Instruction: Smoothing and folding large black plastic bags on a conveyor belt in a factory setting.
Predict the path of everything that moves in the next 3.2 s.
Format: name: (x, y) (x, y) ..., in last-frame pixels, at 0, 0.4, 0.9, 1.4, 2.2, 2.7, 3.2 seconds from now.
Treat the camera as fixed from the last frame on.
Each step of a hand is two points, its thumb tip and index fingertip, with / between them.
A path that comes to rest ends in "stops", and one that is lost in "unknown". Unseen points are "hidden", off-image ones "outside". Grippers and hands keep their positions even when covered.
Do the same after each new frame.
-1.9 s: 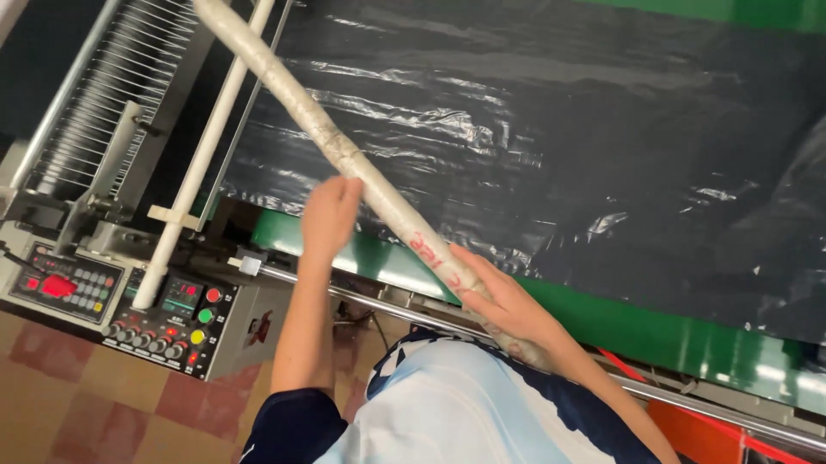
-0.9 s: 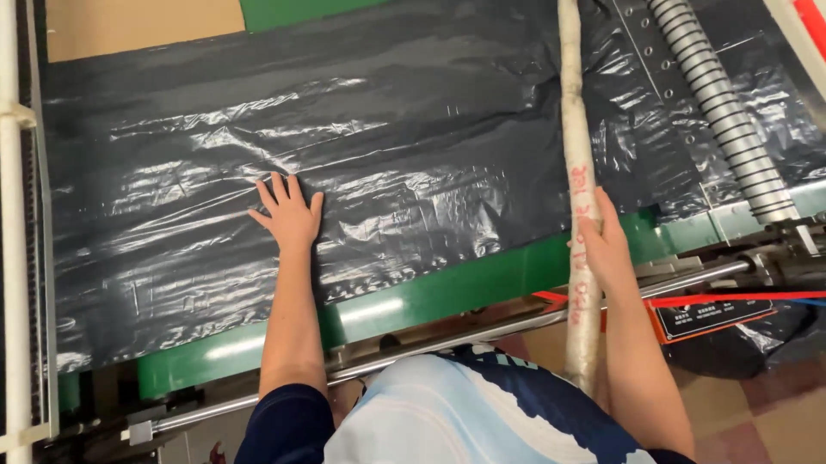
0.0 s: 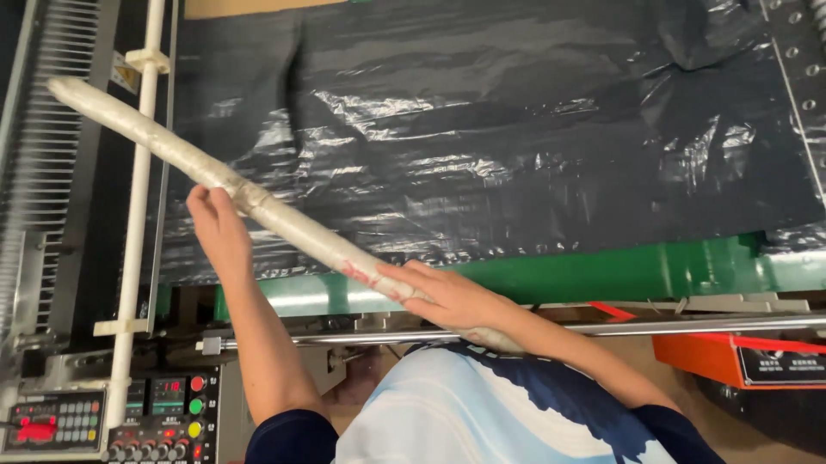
long white wrapped stick with red lettering: (294, 227) (578, 190) (691, 192) (342, 203) (640, 176) (559, 149) (272, 246)
left hand: (217, 189)/(210, 185) (359, 154)/(337, 141) (442, 170)/(418, 144) (262, 176)/(260, 152) (368, 153)/(345, 137) (375, 159)/(352, 142) (184, 210)/(176, 199)
right hand: (409, 301)/(380, 267) (600, 265)/(600, 224) (672, 267)/(698, 227) (451, 293)/(434, 253) (637, 245)/(650, 209) (574, 249)/(584, 204) (384, 307)/(356, 275)

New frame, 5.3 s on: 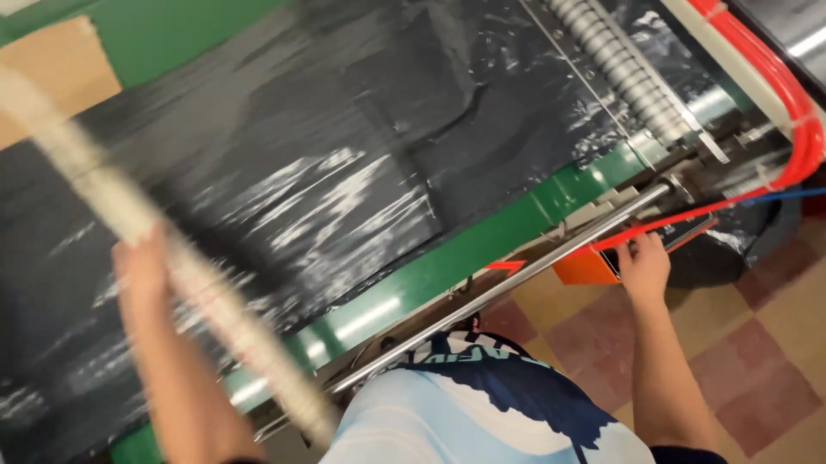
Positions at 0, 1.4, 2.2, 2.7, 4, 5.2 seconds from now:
long white wrapped stick with red lettering: (161, 247) outside (485, 182) (505, 166) (503, 151) (386, 192)
left hand: (162, 234)/(173, 234) outside (308, 269)/(264, 230) (343, 296)/(316, 250) (228, 232)/(194, 226) (177, 255)/(142, 251)
right hand: (622, 241)/(625, 239) (256, 374)/(228, 309) (524, 290)/(539, 234) (535, 247)/(527, 213) (514, 208)/(531, 165) (432, 251)/(421, 212)

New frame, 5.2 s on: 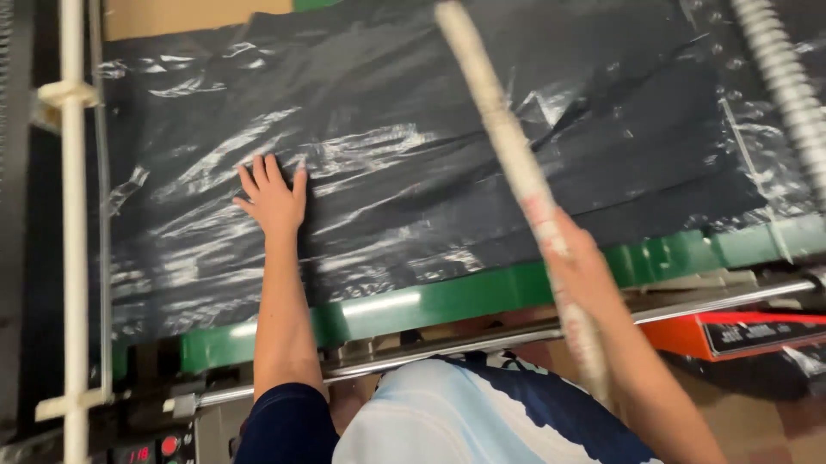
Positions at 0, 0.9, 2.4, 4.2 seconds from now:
long white wrapped stick with red lettering: (527, 183) (390, 185) (564, 171) hidden
left hand: (300, 173)/(270, 159) (202, 199)/(176, 185) (299, 179)/(270, 163) (455, 211)/(444, 198)
right hand: (553, 254)/(554, 213) (482, 277)/(467, 234) (577, 265)/(591, 216) unknown

